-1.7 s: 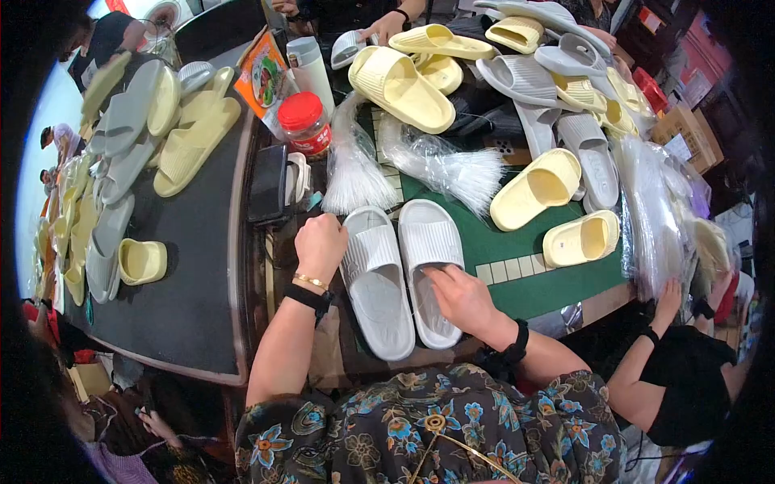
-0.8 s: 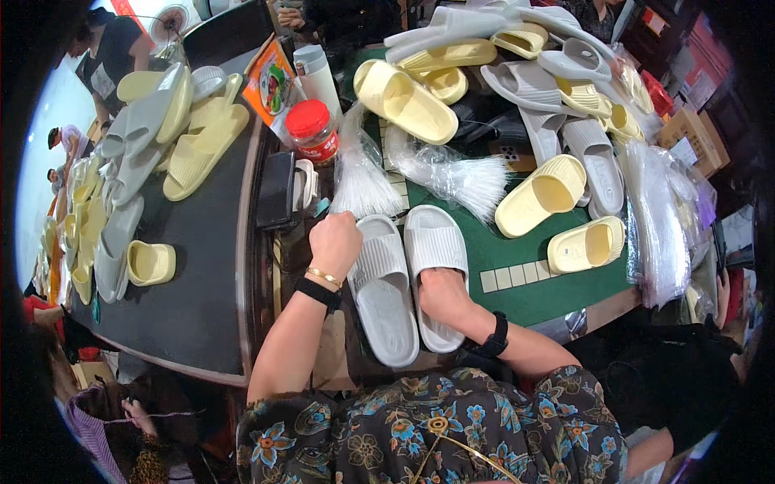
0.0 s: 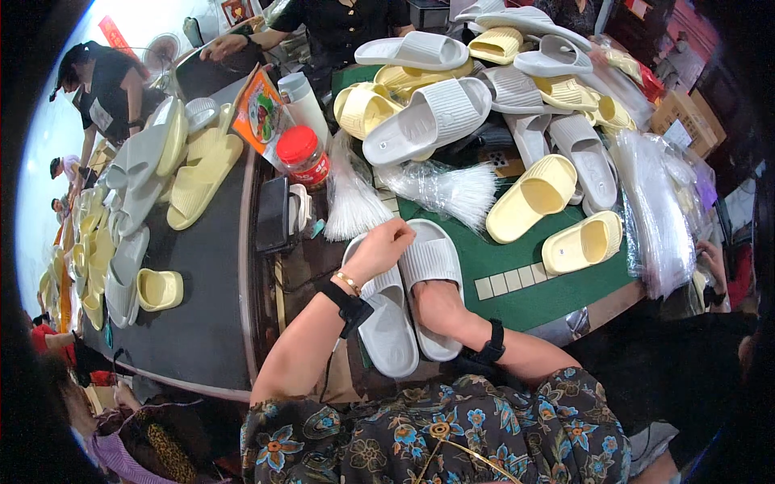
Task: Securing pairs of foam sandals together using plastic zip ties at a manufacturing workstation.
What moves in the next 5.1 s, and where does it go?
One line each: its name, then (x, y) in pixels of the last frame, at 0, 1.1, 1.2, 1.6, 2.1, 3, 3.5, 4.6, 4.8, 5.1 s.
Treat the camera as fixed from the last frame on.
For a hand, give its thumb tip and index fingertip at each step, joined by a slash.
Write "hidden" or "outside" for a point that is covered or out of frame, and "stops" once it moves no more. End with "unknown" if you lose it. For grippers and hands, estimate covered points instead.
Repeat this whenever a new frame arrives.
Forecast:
grey foam sandal: (383, 307) (383, 307) (383, 307) (383, 307) (383, 307) (383, 307) (383, 307) (366, 313) (387, 298) (547, 199)
grey foam sandal: (434, 282) (434, 282) (434, 282) (434, 282) (434, 282) (434, 282) (434, 282) (407, 293) (434, 255) (597, 199)
grey foam sandal: (126, 276) (126, 276) (126, 276) (126, 276) (126, 276) (126, 276) (126, 276) (142, 304) (143, 288) (151, 292)
yellow foam sandal: (160, 289) (160, 289) (160, 289) (160, 289) (160, 289) (160, 289) (160, 289) (197, 311) stops
left hand: (411, 238)/(408, 237) (393, 259)/(394, 260) (394, 260)/(394, 261) (394, 260)/(394, 260) (395, 262)/(394, 256) (392, 267)/(393, 262) (190, 256)/(180, 251) (174, 307)/(162, 306) (147, 312)/(131, 305) (131, 303)/(112, 310)
right hand: (418, 301)/(420, 295) (401, 254)/(396, 247) (401, 256)/(396, 252) (403, 256)/(404, 253) (404, 257)/(408, 254) (402, 265)/(403, 264) (450, 274)/(452, 270) (404, 298)/(425, 302) (416, 287)/(432, 294) (552, 211)/(556, 228)

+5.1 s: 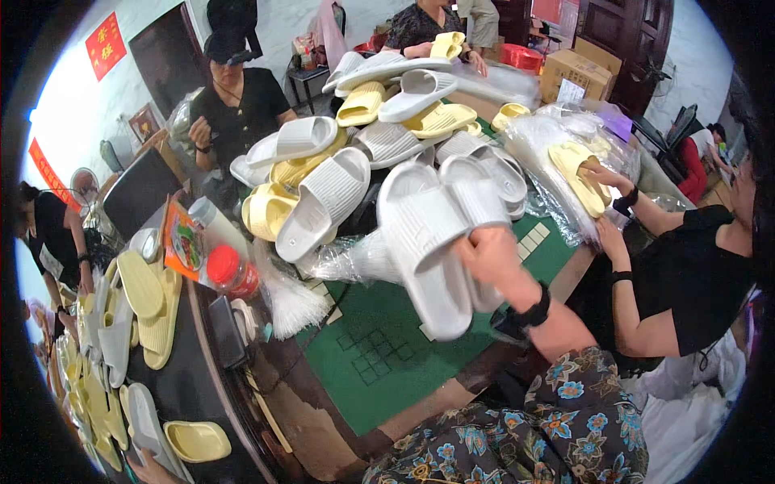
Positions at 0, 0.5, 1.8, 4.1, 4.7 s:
grey foam sandal: (424, 246) (478, 192) stops
grey foam sandal: (478, 218) (530, 201) stops
grey foam sandal: (151, 430) (103, 388) (372, 350) (383, 353) (385, 356)
grey foam sandal: hidden (165, 453) (358, 412) (339, 388) (336, 386)
yellow foam sandal: (196, 440) (211, 429) (244, 353) (192, 401) (192, 401)
yellow foam sandal: hidden (150, 417) (262, 414) (182, 441) (182, 441)
right hand: (458, 238)/(470, 249) (461, 232)/(463, 229) (414, 275)/(397, 287) (417, 343)/(418, 329) (427, 260)/(429, 251)

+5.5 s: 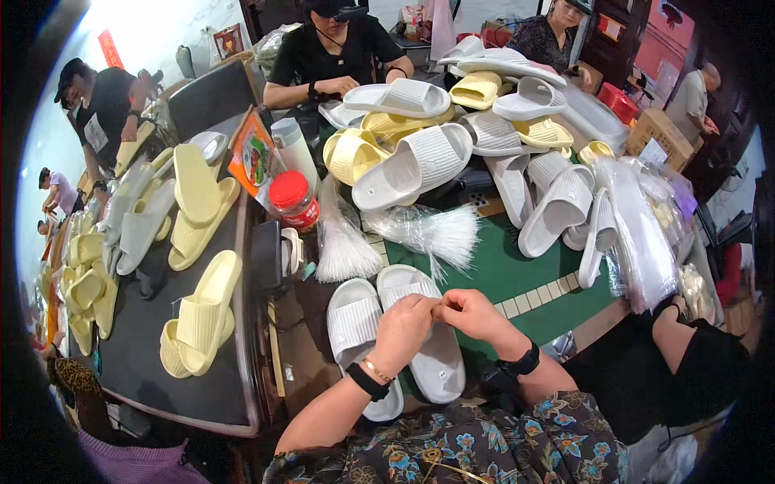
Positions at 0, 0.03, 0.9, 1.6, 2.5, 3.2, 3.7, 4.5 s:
clear plastic zip tie: (434, 312) (432, 312) hidden hidden (402, 357) (409, 377) (406, 375) (393, 347)
left hand: (429, 313)/(435, 302) (428, 312)/(433, 303) (314, 461)/(332, 456) (308, 331)/(319, 332) (367, 375)/(366, 371) (358, 365)/(355, 355) (393, 391)/(395, 377) (351, 349)/(347, 343)
right hand: (435, 309)/(440, 314) (436, 308)/(439, 313) (424, 269)/(410, 254) (373, 368)/(373, 368) (445, 397)/(455, 396) (428, 373)/(439, 375) (424, 368)/(436, 371) (416, 362)/(427, 364)

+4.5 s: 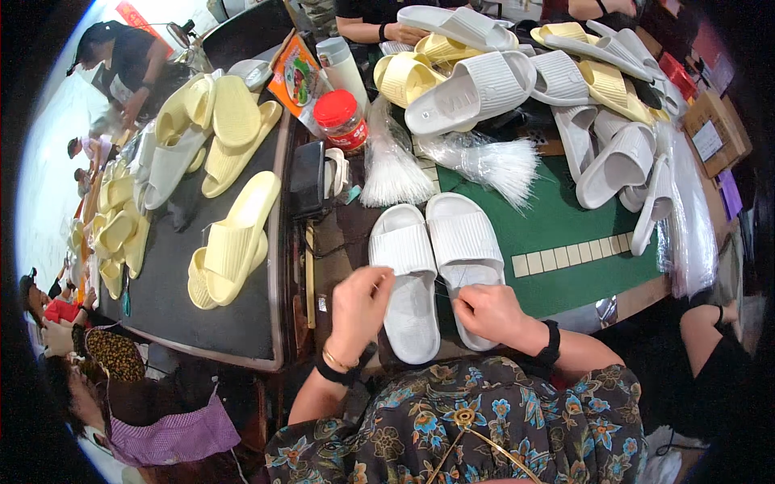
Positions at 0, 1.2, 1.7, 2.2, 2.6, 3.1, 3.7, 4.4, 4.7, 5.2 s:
grey foam sandal: (406, 281) (406, 281) (406, 281) (406, 281) (414, 296) stops
clear plastic zip tie: (436, 283) (436, 273) hidden hidden hidden hidden hidden hidden hidden (444, 315)
left hand: (391, 281)/(389, 274) (382, 224)/(375, 226) (384, 222)/(378, 224) (415, 227)/(410, 225) (418, 237)/(414, 234) (420, 241)/(416, 239) (416, 240)/(413, 240) (411, 229)/(409, 232) (414, 228)/(412, 232) (410, 233)/(408, 236)
right hand: (458, 303)/(469, 306) (471, 287)/(470, 274) (452, 293)/(454, 270) (444, 275)/(450, 270) (451, 287)/(454, 277) (453, 288)/(459, 268) (472, 303)/(466, 273) (450, 301)/(440, 276) (398, 359)/(383, 352) (460, 326)/(459, 332)

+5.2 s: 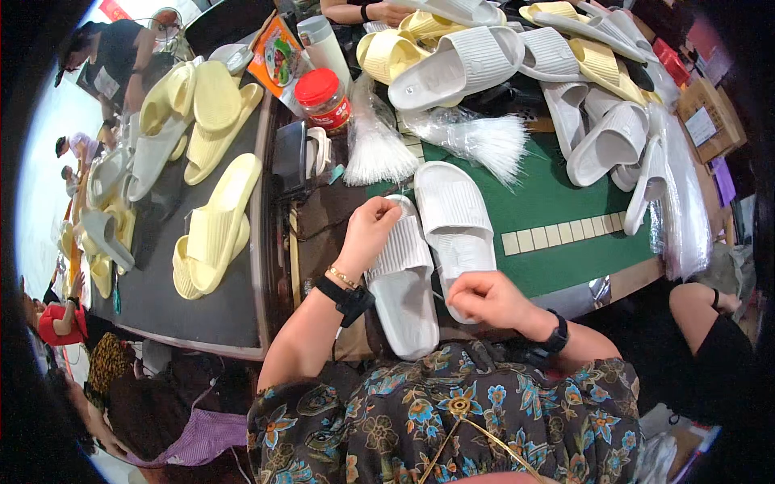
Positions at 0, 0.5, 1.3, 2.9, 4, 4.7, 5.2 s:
grey foam sandal: (458, 236) (458, 236) (458, 236) (642, 189) (698, 199) stops
grey foam sandal: (401, 276) (401, 276) (401, 276) (593, 162) (694, 199) stops
yellow foam sandal: (223, 223) (223, 223) (223, 223) (355, 254) (472, 208) (427, 243) (419, 245)
yellow foam sandal: (185, 269) (185, 269) (185, 269) (262, 252) (382, 269) (398, 266) (378, 292)
left hand: (397, 210)/(396, 213) (387, 204)/(387, 205) (205, 255)/(175, 246) (277, 310)/(264, 271) (348, 230)/(349, 214) (332, 208)/(346, 199) (371, 292)/(310, 262)
right hand: (451, 305)/(450, 311) (477, 287)/(472, 297) (436, 280)/(456, 264) (606, 184)/(614, 192) (502, 223)/(504, 223) (464, 284)/(453, 256) (440, 256)/(462, 252)

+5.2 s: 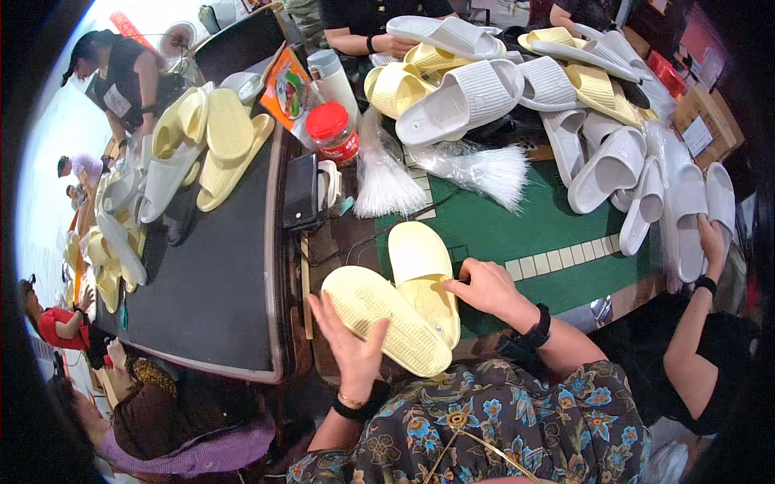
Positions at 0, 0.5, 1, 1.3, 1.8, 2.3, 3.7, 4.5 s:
yellow foam sandal: (425, 276) (433, 287) (461, 273) (453, 276) (453, 269) (456, 269) (435, 248) (623, 187)
yellow foam sandal: (387, 321) (389, 314) (393, 299) (390, 297) (384, 295) (384, 295) (395, 291) (569, 193)
left hand: (381, 321)/(322, 292) (422, 318)/(367, 275) (394, 316)/(367, 274) (388, 304)/(355, 275) (446, 434)/(486, 392) outside (325, 375)/(314, 359) (216, 191)/(216, 194)
right hand: (446, 286)/(467, 281) (460, 282)/(472, 282) (484, 268)/(494, 270) (484, 270)/(494, 267) (477, 256)/(482, 256) (454, 280)/(458, 271) (425, 254)/(437, 249) (601, 210)/(609, 197)

